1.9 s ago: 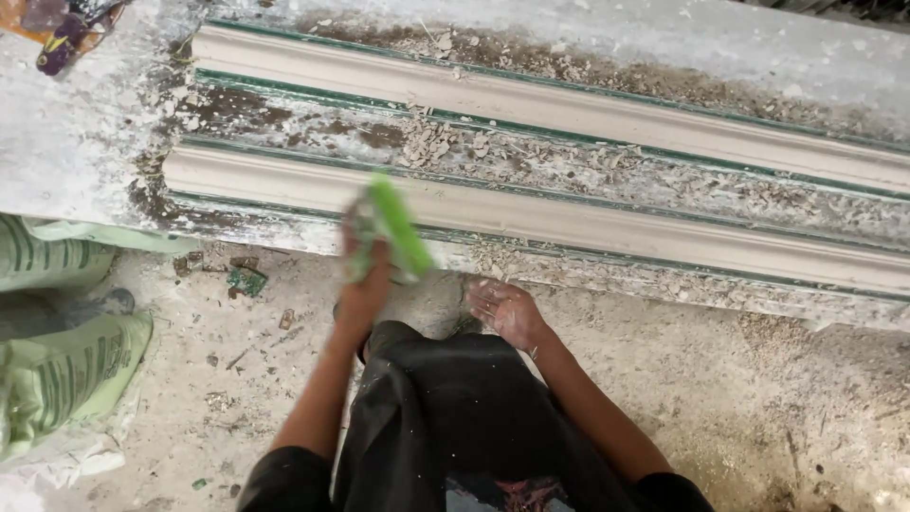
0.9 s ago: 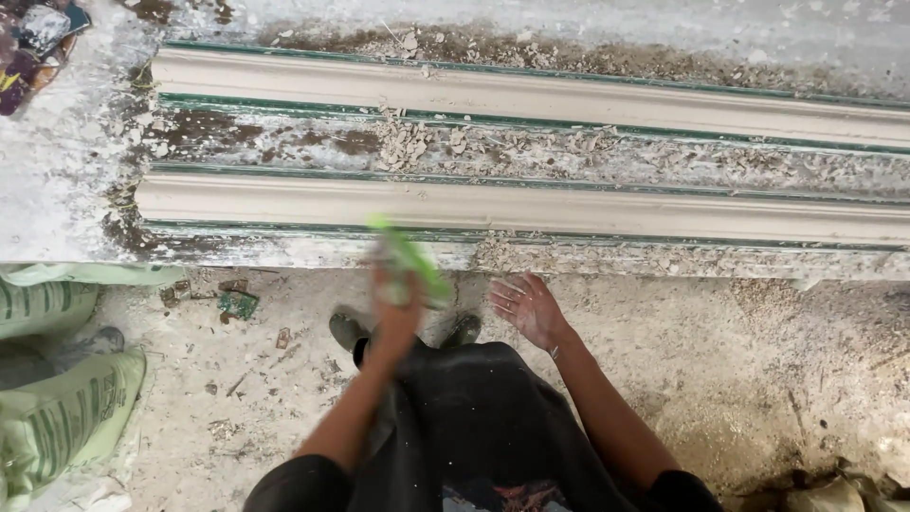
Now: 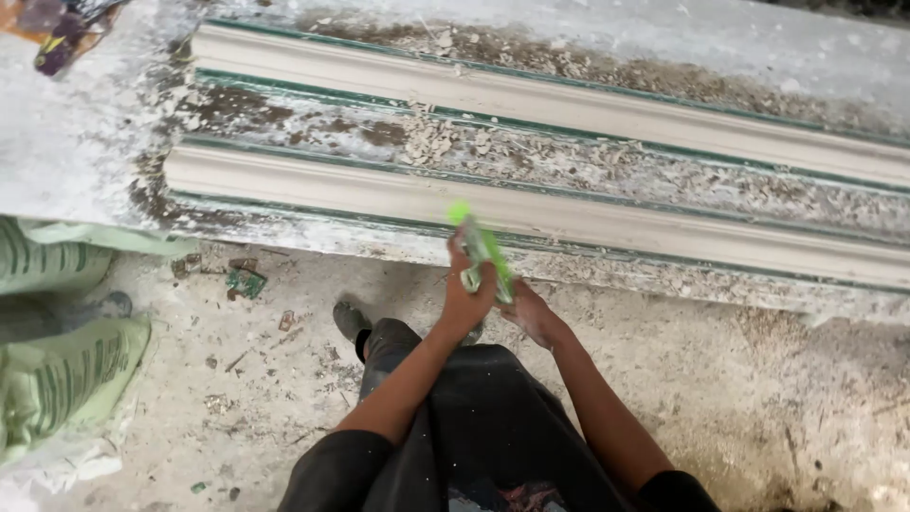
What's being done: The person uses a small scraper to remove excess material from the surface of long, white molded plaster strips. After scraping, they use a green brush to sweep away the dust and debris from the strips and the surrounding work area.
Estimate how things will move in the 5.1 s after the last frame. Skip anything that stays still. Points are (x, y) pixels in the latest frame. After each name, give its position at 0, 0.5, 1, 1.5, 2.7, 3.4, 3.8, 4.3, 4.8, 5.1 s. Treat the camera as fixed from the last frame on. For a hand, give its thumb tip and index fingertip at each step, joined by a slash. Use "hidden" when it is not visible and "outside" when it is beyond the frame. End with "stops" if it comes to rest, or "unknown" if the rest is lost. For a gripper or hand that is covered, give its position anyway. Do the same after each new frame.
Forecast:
green scrub brush: (481, 255) (205, 197) (380, 163) (457, 174) (203, 76) (230, 8) (478, 101) (330, 26) outside (462, 47)
left hand: (478, 259)/(447, 223) (193, 193)/(191, 197) (380, 159)/(371, 137) (464, 174)/(437, 140) (196, 75)/(172, 67) (247, 15)/(209, 11) (471, 86)/(463, 62) outside outside (484, 54)/(475, 13)
right hand: (517, 276)/(499, 283) (492, 279)/(481, 280) (514, 196)/(516, 176) (491, 172)/(504, 151) (487, 167)/(501, 147) (492, 167)/(507, 145) (492, 169)/(512, 148) (494, 163)/(508, 140) stops

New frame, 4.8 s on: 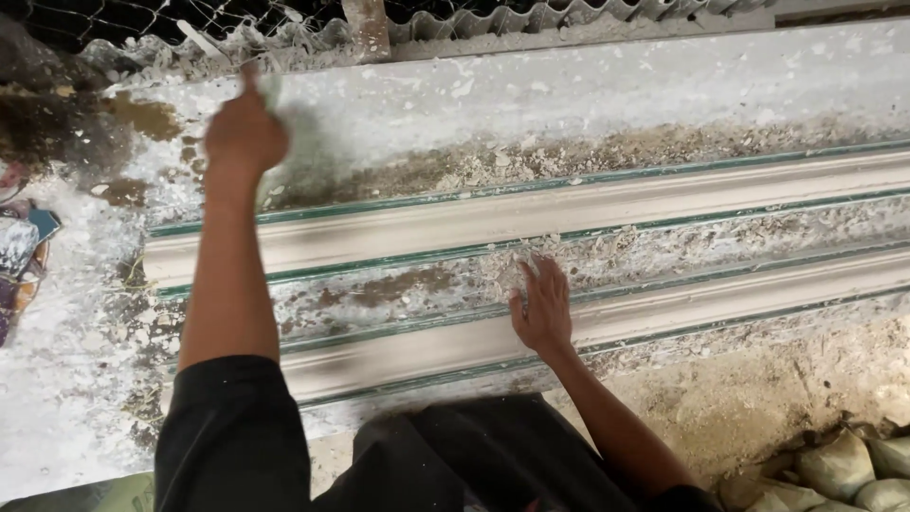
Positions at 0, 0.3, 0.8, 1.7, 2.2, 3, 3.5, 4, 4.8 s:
green scrub brush: (270, 135) (445, 168) (272, 133) (503, 163) (437, 82) (377, 144) (638, 215) (594, 264) (663, 287)
left hand: (275, 122)/(246, 68) (471, 172)/(449, 128) (242, 114)/(245, 107) (525, 160)/(499, 154) (450, 86)/(421, 68) (348, 152)/(316, 144) (623, 188)/(610, 179) (600, 265)/(580, 237) (671, 286)/(645, 257)
right hand: (516, 289)/(523, 261) (512, 288)/(519, 259) (517, 293)/(528, 261) (669, 170)/(674, 141) (656, 162)/(660, 137) (656, 166)/(653, 156) (677, 181)/(663, 170) (690, 278)/(697, 244) (682, 280)/(689, 246)

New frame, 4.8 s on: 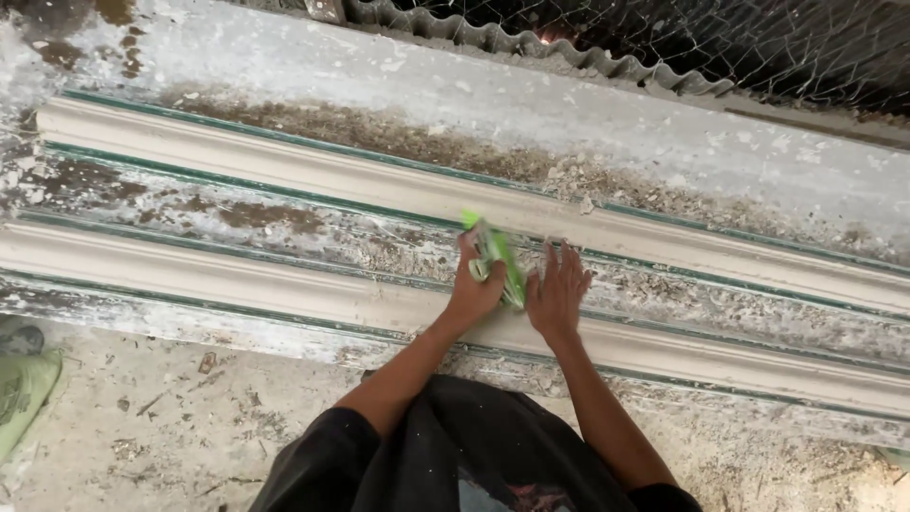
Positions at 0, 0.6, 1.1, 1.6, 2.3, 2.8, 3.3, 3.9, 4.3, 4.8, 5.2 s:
green scrub brush: (492, 259) (405, 267) (159, 232) (429, 310) (442, 347) (170, 322) (413, 366) (445, 369) (417, 390) (599, 410) (441, 357)
left hand: (499, 259)/(482, 225) (406, 258)/(404, 259) (138, 234)/(106, 216) (406, 295)/(406, 269) (457, 384)/(440, 322) (151, 327)/(105, 318) (405, 365)/(401, 316) (445, 383)/(424, 359) (410, 406)/(368, 373) (587, 412)/(574, 380) (434, 363)/(396, 346)
right hand: (534, 272)/(551, 243) (517, 299)/(530, 273) (521, 298)/(534, 271) (533, 317)/(546, 294) (489, 365)/(470, 354) (512, 397)/(494, 385) (522, 369)/(512, 357) (581, 382)/(540, 372) (610, 380)/(595, 381) (634, 388)/(610, 380) (622, 399)/(597, 391)

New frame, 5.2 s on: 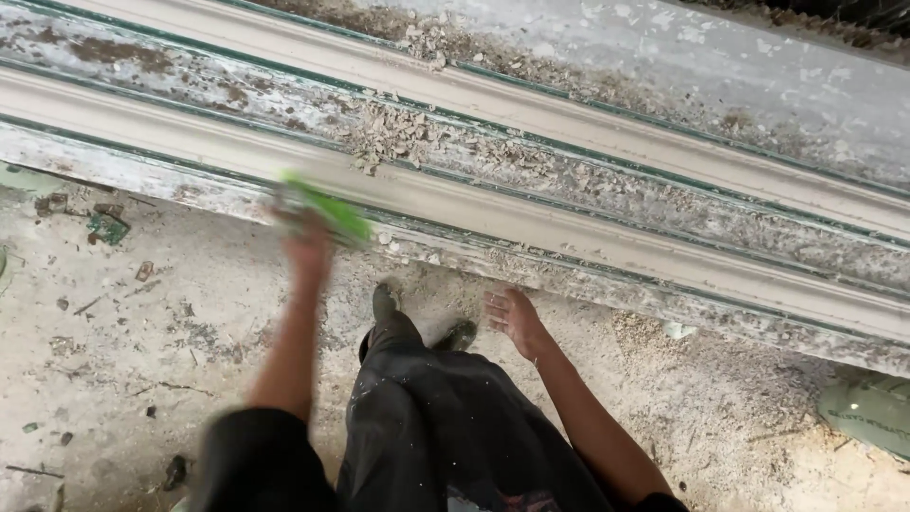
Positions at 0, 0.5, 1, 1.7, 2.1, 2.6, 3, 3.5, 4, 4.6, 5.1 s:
green scrub brush: (323, 212) (304, 208) (488, 286) (200, 112) (434, 198) (376, 156) (297, 82) (417, 144) (357, 125) (229, 17) (383, 33)
left hand: (311, 212)/(278, 194) (297, 214)/(265, 190) (479, 288)/(474, 245) (181, 112)/(142, 90) (420, 182)/(417, 171) (380, 150)/(373, 149) (283, 73)/(266, 46) (407, 132)/(390, 100) (347, 125)/(326, 104) (221, 14)/(213, 1) (364, 26)/(370, 39)
right hand: (508, 287)/(493, 286) (529, 296)/(519, 289) (528, 306)/(522, 294) (458, 228)/(456, 213) (459, 171)/(474, 151) (478, 175)/(488, 155) (477, 178)/(490, 156) (480, 180)/(486, 159) (477, 176)/(486, 157) (490, 166)/(517, 145) (489, 157)/(513, 138)

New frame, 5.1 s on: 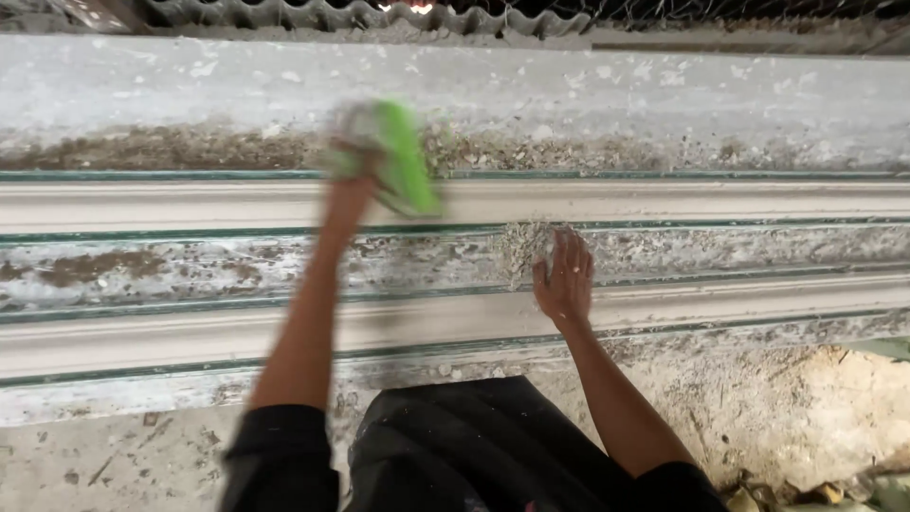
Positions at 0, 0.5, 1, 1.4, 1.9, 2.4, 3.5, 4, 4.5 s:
green scrub brush: (390, 156) (516, 197) (274, 113) (506, 107) (508, 118) (434, 71) (358, 146) (575, 147) (622, 200)
left hand: (369, 159)/(374, 163) (496, 171)/(493, 163) (265, 97)/(227, 70) (504, 91)/(485, 60) (539, 138)/(519, 108) (427, 60)/(417, 28) (374, 121)/(359, 115) (565, 139)/(556, 126) (598, 185)/(597, 184)
right hand: (540, 258)/(559, 230) (539, 254)/(559, 231) (536, 256)/(556, 224) (537, 257)/(556, 227) (537, 259)/(558, 228) (657, 158)/(659, 136) (639, 163)/(648, 142) (654, 157)/(643, 145) (670, 157)/(654, 144)

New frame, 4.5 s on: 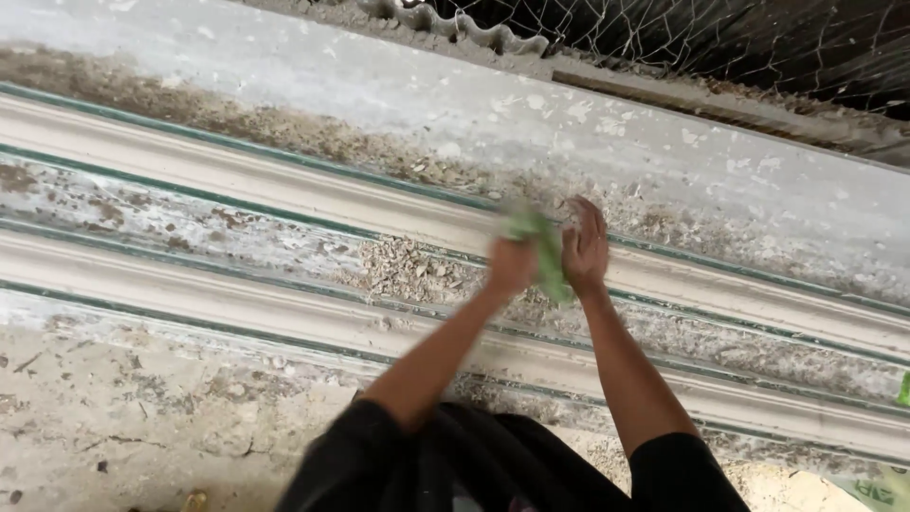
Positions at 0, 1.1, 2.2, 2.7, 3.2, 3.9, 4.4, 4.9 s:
green scrub brush: (537, 252) (458, 221) (252, 268) (350, 255) (476, 354) (329, 331) (186, 323) (426, 413)
left hand: (515, 231)/(518, 229) (450, 243)/(444, 204) (251, 262)/(227, 245) (332, 273)/(320, 253) (453, 337)/(437, 302) (312, 333)/(291, 303) (188, 344)/(147, 315) (434, 427)/(417, 389)
right hand: (573, 221)/(570, 204) (585, 264)/(596, 242) (509, 315)/(521, 283) (531, 329)/(555, 302) (530, 339)/(558, 313) (525, 343)/(546, 314) stops

